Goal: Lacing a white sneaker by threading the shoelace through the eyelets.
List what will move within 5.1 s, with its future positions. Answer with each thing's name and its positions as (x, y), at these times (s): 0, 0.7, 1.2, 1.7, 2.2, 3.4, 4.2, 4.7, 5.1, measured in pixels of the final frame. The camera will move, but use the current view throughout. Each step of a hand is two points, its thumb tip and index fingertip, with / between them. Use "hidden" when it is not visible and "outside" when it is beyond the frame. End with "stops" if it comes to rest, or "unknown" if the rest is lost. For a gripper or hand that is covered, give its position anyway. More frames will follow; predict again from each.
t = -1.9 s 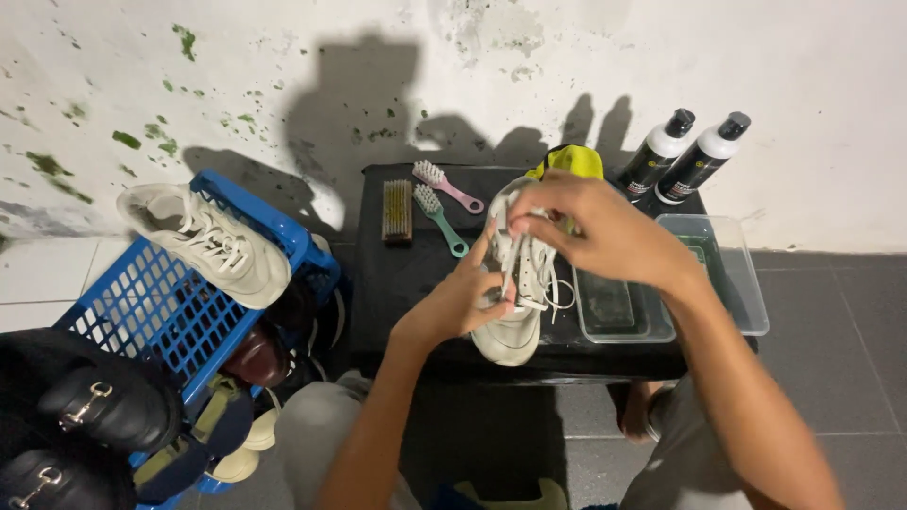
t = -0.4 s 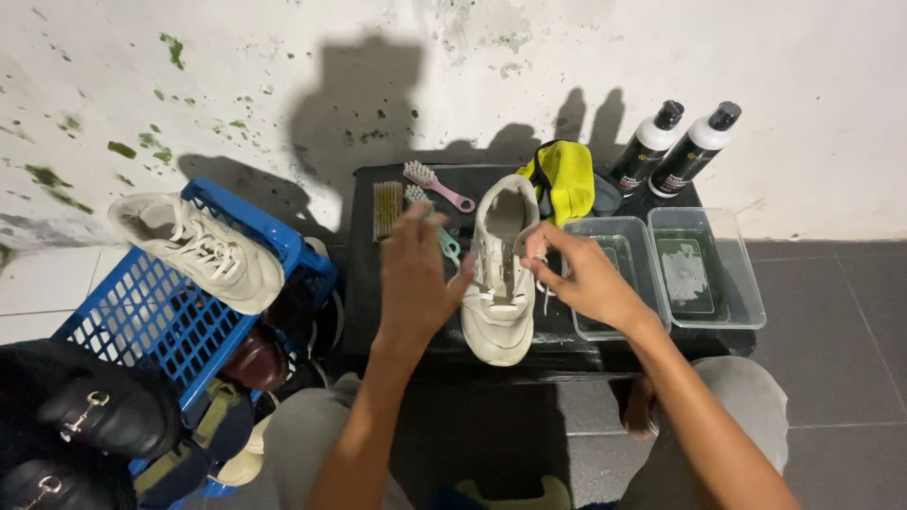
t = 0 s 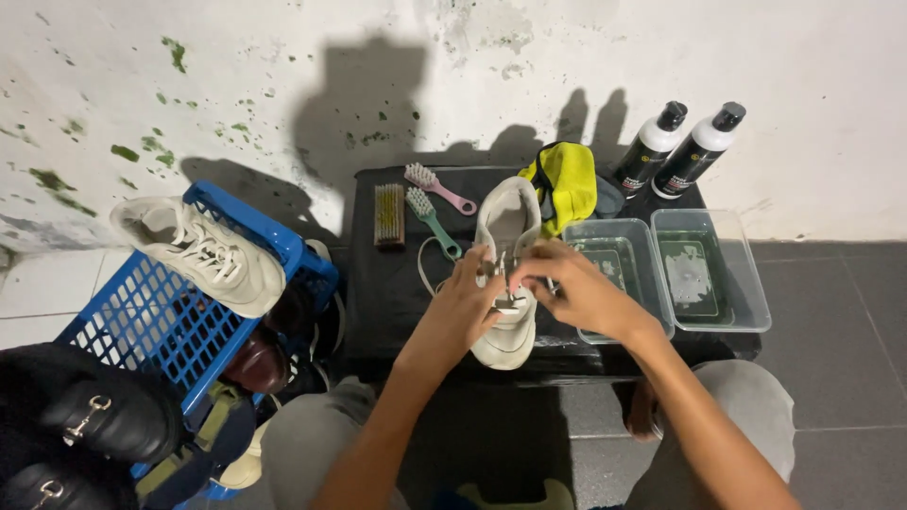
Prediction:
left hand: (497, 316)/(498, 291) (493, 321)/(493, 310) (482, 306)/(479, 298) (494, 300)/(497, 294) (499, 299)/(501, 294) (514, 337)/(494, 309) (513, 314)/(501, 300) (527, 322)/(511, 306) (525, 315)/(518, 301)
right hand: (525, 283)/(514, 290) (531, 300)/(517, 309) (533, 282)/(536, 283) (529, 282)/(502, 276) (525, 270)/(520, 290) (511, 306)/(486, 302) (536, 299)/(528, 283) (511, 273)/(505, 275) (516, 269)/(504, 268)

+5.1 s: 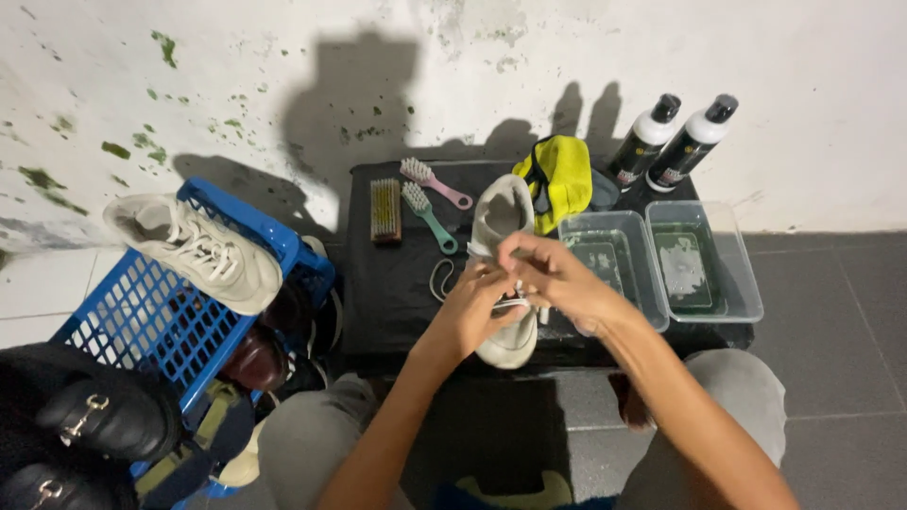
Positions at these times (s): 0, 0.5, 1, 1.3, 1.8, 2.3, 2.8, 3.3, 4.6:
white shoelace: (514, 300) (506, 303) (486, 265) (478, 237) (485, 258) (498, 285) (481, 271) (460, 281) (496, 277)
left hand: (519, 310)/(512, 296) (443, 227)/(450, 217) (467, 223)/(482, 242) (452, 242)/(451, 244) (408, 216)/(409, 203) (516, 261)/(511, 207) (411, 212)/(447, 209) (434, 204)/(449, 203) (433, 263)/(419, 277)
right hand: (510, 265)/(497, 264) (547, 165)/(534, 151) (534, 177)/(519, 166) (680, 123)/(684, 119) (729, 120)/(730, 115) (550, 242)/(524, 220) (527, 244)/(510, 217) (510, 253)/(494, 232) (706, 153)/(659, 157)

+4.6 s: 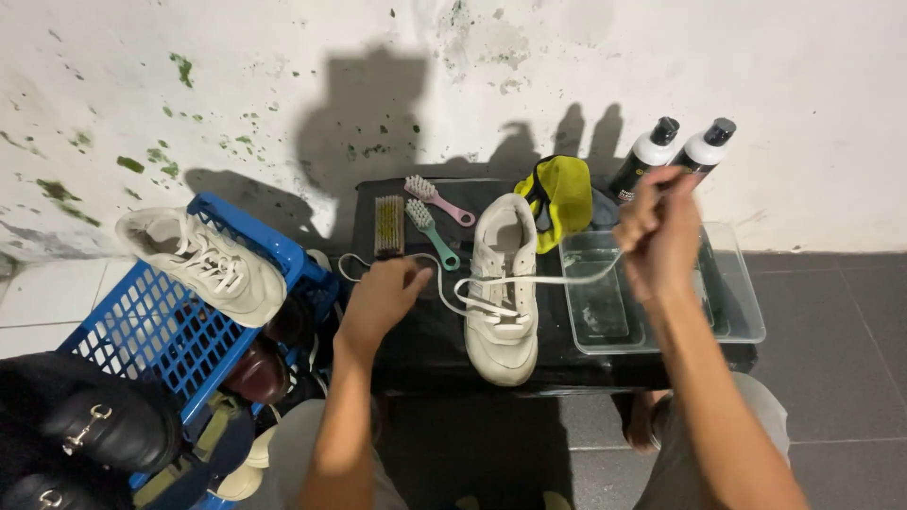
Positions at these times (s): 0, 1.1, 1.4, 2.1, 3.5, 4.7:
white shoelace: (496, 289) (487, 294) (481, 298) (472, 305) (502, 301) (526, 314)
left hand: (434, 274)/(421, 288) (433, 254)/(432, 245) (381, 221)/(393, 227) (272, 223)/(255, 219) (469, 300)/(496, 270) (501, 313)/(510, 310)
right hand: (701, 171)/(655, 174) (546, 240)/(539, 237) (508, 274)/(500, 261) (542, 259)/(547, 251) (502, 264)/(481, 226) (537, 298)/(538, 298)

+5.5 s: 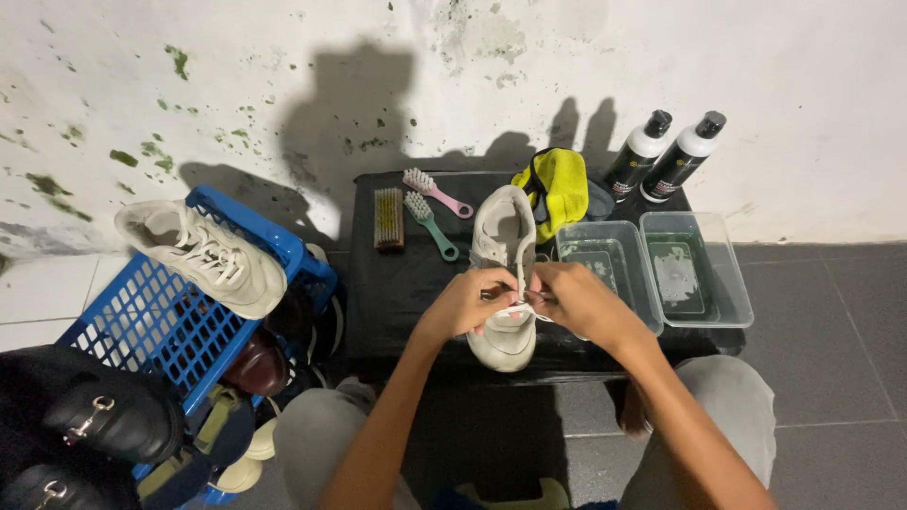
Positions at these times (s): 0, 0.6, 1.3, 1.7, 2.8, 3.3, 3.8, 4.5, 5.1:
right hand: (535, 299)/(541, 297) (527, 296)/(531, 293) (527, 294)/(526, 292) (537, 292)/(531, 286) (534, 294)/(534, 286) (541, 285)/(514, 268) (523, 289)/(523, 279) (523, 286)/(530, 277) (531, 279)/(527, 279)

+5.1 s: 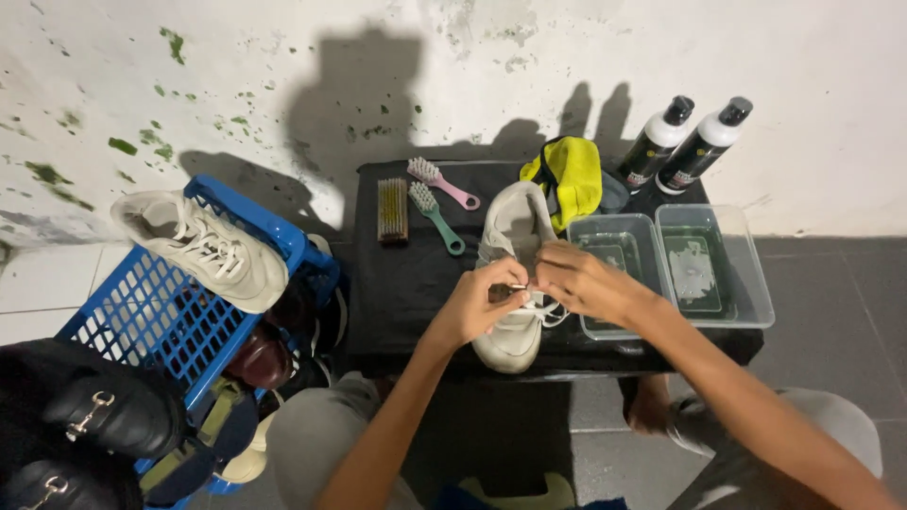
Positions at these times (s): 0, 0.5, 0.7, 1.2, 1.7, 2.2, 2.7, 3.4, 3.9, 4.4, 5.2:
left hand: (522, 294)/(525, 285) (523, 291)/(525, 279) (519, 290)/(522, 279) (523, 288)/(514, 289) (516, 291)/(518, 284) (519, 295)/(505, 292) (513, 292)/(510, 285) (528, 297)/(512, 289) (529, 302)/(516, 291) (527, 298)/(514, 282) (529, 292)/(517, 282)
right hand: (541, 277)/(538, 277) (536, 276)/(544, 285) (532, 273)/(541, 284) (520, 279)/(527, 277) (529, 281)/(540, 279) (526, 276)/(543, 284) (527, 280)/(535, 281) (525, 277)/(539, 281) (531, 275)/(536, 280) stops

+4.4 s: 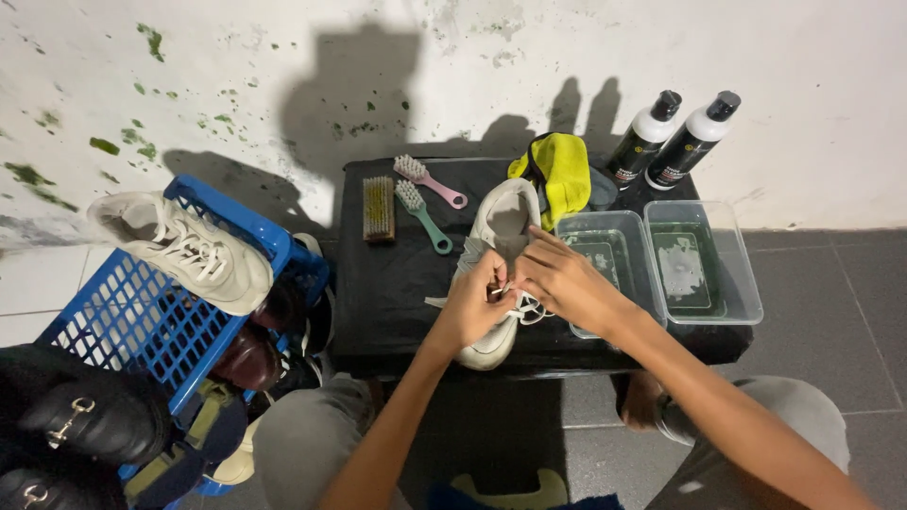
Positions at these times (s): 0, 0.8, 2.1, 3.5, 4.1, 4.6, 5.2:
left hand: (517, 297)/(502, 281) (518, 291)/(506, 281) (524, 290)/(506, 277) (519, 291)/(508, 284) (502, 298)/(510, 286) (504, 291)/(503, 287) (495, 289)/(508, 283)

